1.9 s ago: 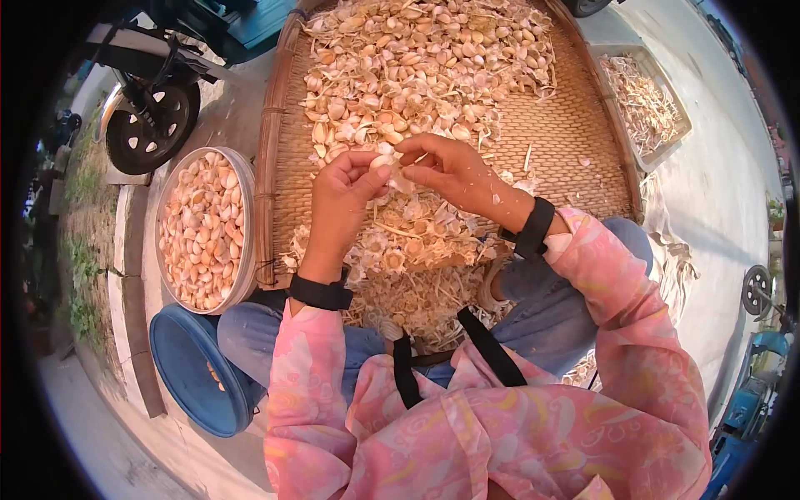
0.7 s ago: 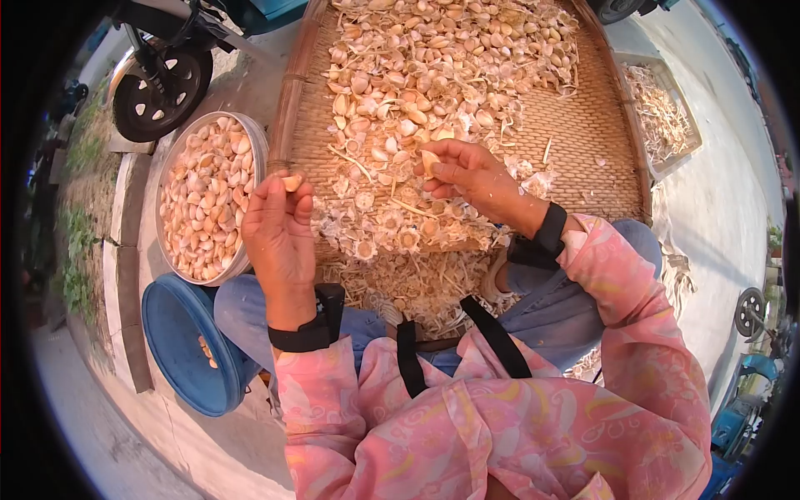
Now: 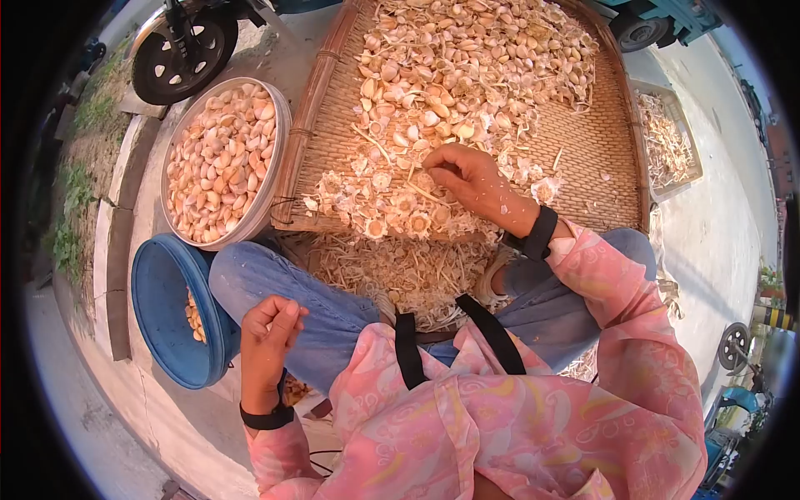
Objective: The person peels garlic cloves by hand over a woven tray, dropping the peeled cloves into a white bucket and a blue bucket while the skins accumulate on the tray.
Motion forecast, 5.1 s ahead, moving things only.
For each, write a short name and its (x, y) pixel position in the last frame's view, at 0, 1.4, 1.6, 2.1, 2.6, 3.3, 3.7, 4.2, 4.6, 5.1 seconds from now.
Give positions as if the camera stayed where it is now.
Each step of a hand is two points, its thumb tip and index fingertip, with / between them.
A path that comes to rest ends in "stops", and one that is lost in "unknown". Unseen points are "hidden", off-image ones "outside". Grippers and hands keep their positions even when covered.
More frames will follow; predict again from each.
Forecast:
cream garlic clove: hidden (384, 162) (356, 339) hidden hidden hidden hidden hidden hidden hidden
pinkish garlic clove: hidden hidden hidden hidden (390, 154) (367, 189) (294, 322) (418, 164) (391, 155) (288, 102)
left hand: (294, 307)/(305, 315) (376, 170)/(379, 148) (341, 355)/(357, 282) (235, 152)/(227, 136) (377, 157)/(383, 145) outside (269, 299)/(300, 254) (428, 162)/(415, 146) (384, 144)/(396, 140) (281, 99)/(292, 92)
right hand: (434, 175)/(432, 168) (421, 140)/(413, 141) (299, 102)/(295, 101) (405, 130)/(399, 117) (394, 140)/(392, 141) (438, 168)/(437, 161) (447, 170)/(444, 151) (427, 180)/(430, 162) (430, 177)/(433, 169) (373, 102)/(376, 99)

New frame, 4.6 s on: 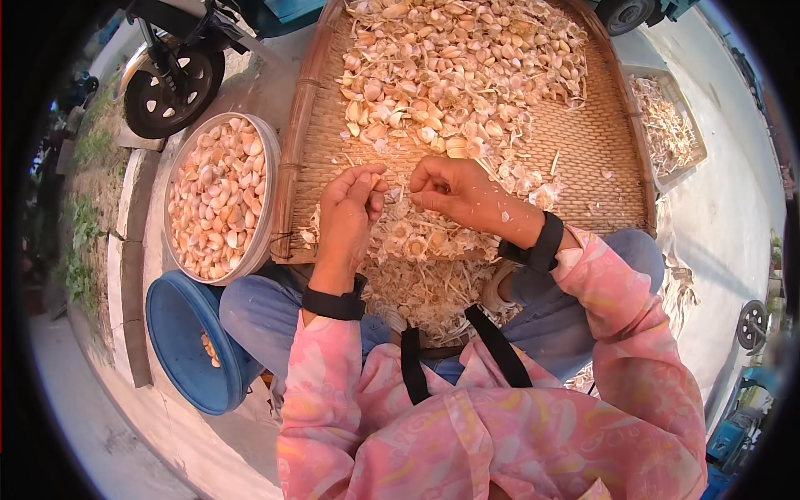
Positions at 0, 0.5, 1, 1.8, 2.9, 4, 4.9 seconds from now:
pinkish garlic clove: (379, 184) (268, 143) hidden hidden hidden hidden hidden
small yellowish garlic clove: hidden hidden hidden hidden hidden (440, 190) (420, 223)
left hand: (369, 174)/(382, 168) (261, 142)/(272, 132) (356, 175)/(359, 170) (406, 231)/(399, 208) (179, 207)/(176, 198) (434, 189)/(435, 191) (407, 200)/(428, 203)
right hand: (420, 203)/(422, 194) (358, 127)/(360, 123) (414, 153)/(405, 143) (407, 140)/(400, 136) (435, 189)/(432, 180) (447, 181)/(445, 185) (435, 208)/(431, 194)

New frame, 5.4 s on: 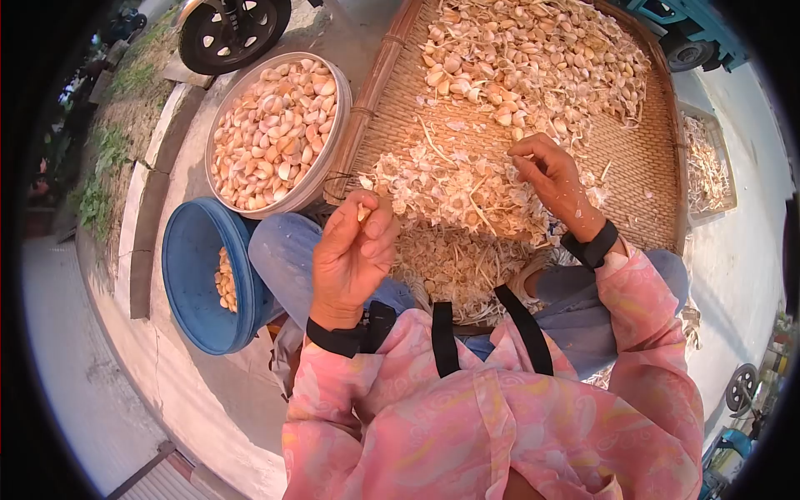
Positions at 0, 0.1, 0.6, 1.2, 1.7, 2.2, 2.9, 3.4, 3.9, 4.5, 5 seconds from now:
small yellowish garlic clove: (364, 211) (241, 271) hidden hidden hidden hidden hidden hidden hidden hidden hidden
tan garlic clove: hidden hidden hidden hidden (504, 167) (474, 169) hidden hidden hidden hidden hidden
yellowish garlic clove: hidden hidden hidden hidden hidden (518, 158) (537, 163) hidden hidden hidden hidden
left hand: (344, 210)/(363, 204) (232, 266)/(239, 262) (274, 347)/(284, 355) (527, 129)/(525, 119) (499, 163)/(490, 154) (459, 153)/(464, 160) (481, 170)/(497, 192) (211, 238)/(217, 244) (511, 148)/(512, 141) outside (266, 101)/(320, 72)
right hand: (517, 161)/(514, 156) (506, 166)/(502, 162) (495, 170)/(489, 164) (509, 189)/(513, 190) (516, 176)/(505, 155) (513, 170)/(513, 152) (537, 169)/(536, 157) (533, 155)/(532, 143) (521, 159)/(522, 146) (517, 164)/(516, 154) (503, 177)/(503, 157)

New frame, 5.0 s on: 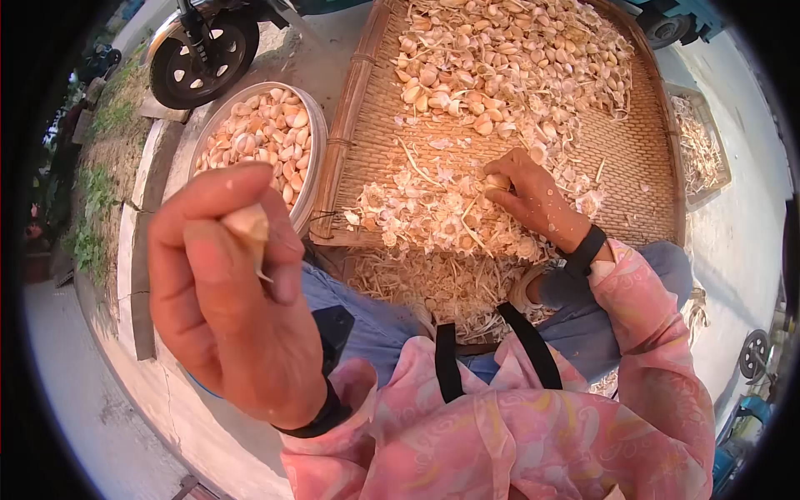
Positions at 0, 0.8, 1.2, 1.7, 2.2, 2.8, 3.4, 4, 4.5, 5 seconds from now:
plump garlic clove: (496, 182) (504, 187) (508, 162) (486, 182) (484, 200) (422, 203) hidden hidden hidden hidden
papery garlic clove: hidden hidden hidden hidden hidden hidden (496, 142) (498, 169) (498, 195) hidden
left hand: (192, 243)/(249, 176) (492, 185)/(491, 182) (459, 177)/(471, 182) (193, 289)/(191, 286) (482, 198)/(485, 203) (402, 195)/(428, 199) (443, 157)/(443, 146) (496, 178)/(502, 180) (504, 195)/(506, 188) (437, 165)/(439, 164)
right hand: (495, 196)/(493, 174) (499, 204)/(504, 184) (509, 165)/(494, 156) (493, 191)/(492, 174) (486, 204)/(483, 197) (502, 193)/(503, 189) (498, 152)/(501, 142) (512, 199)/(505, 184) (508, 202)/(512, 189) (488, 146)/(482, 128)

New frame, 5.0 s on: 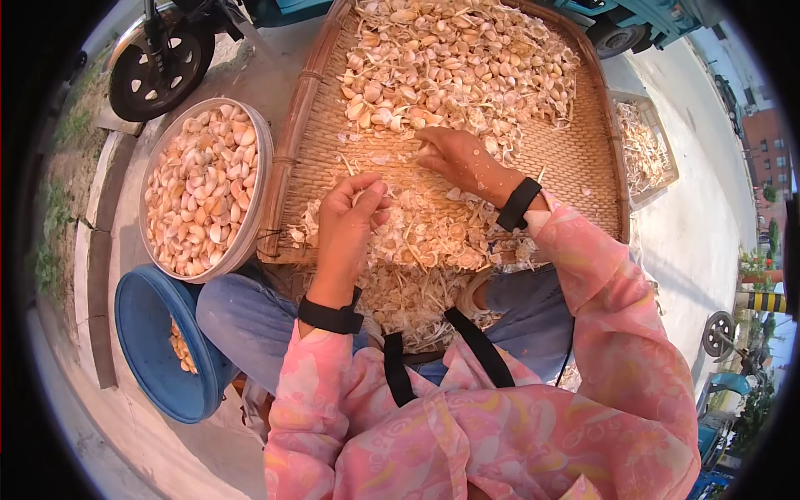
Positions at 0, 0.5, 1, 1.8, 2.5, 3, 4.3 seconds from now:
pale orange garlic clove: hidden (441, 195) (445, 169) (403, 162) hidden hidden hidden
left hand: (377, 181)/(380, 180) (415, 187)/(423, 203) (161, 154)/(182, 145) (377, 181)/(387, 175) (392, 198)/(402, 196) (407, 202)/(418, 205) (292, 231)/(288, 213)
right hand: (428, 160)/(422, 143) (435, 207)/(427, 178) (442, 174)/(437, 158) (409, 170)/(408, 160) (448, 184)/(449, 176) (430, 203)/(428, 194) (434, 151)/(438, 144)

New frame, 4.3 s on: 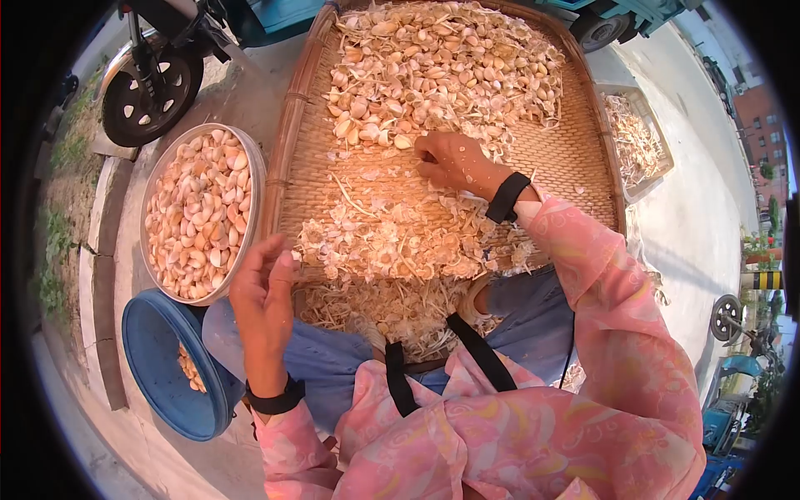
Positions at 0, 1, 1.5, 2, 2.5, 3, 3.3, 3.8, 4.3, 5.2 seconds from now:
garlic clove with loose skin: hidden hidden hidden (410, 191) (429, 212) (392, 221) (413, 207) (400, 236) hidden hidden
left hand: (287, 255)/(282, 236) outside outside (239, 202)/(229, 181) (420, 217)/(419, 198) (414, 215)/(409, 211) (406, 203)/(411, 203) (383, 204)/(399, 200) (145, 229)/(154, 223) (447, 226)/(441, 208)
right hand: (422, 163)/(426, 156) (442, 179)/(432, 167) (435, 198)/(419, 187) (414, 196)/(413, 184) (438, 207)/(431, 199) (411, 206)/(418, 205) (418, 193)/(419, 197) (421, 224)/(410, 213) (460, 183)/(465, 175) (564, 234)/(544, 232)

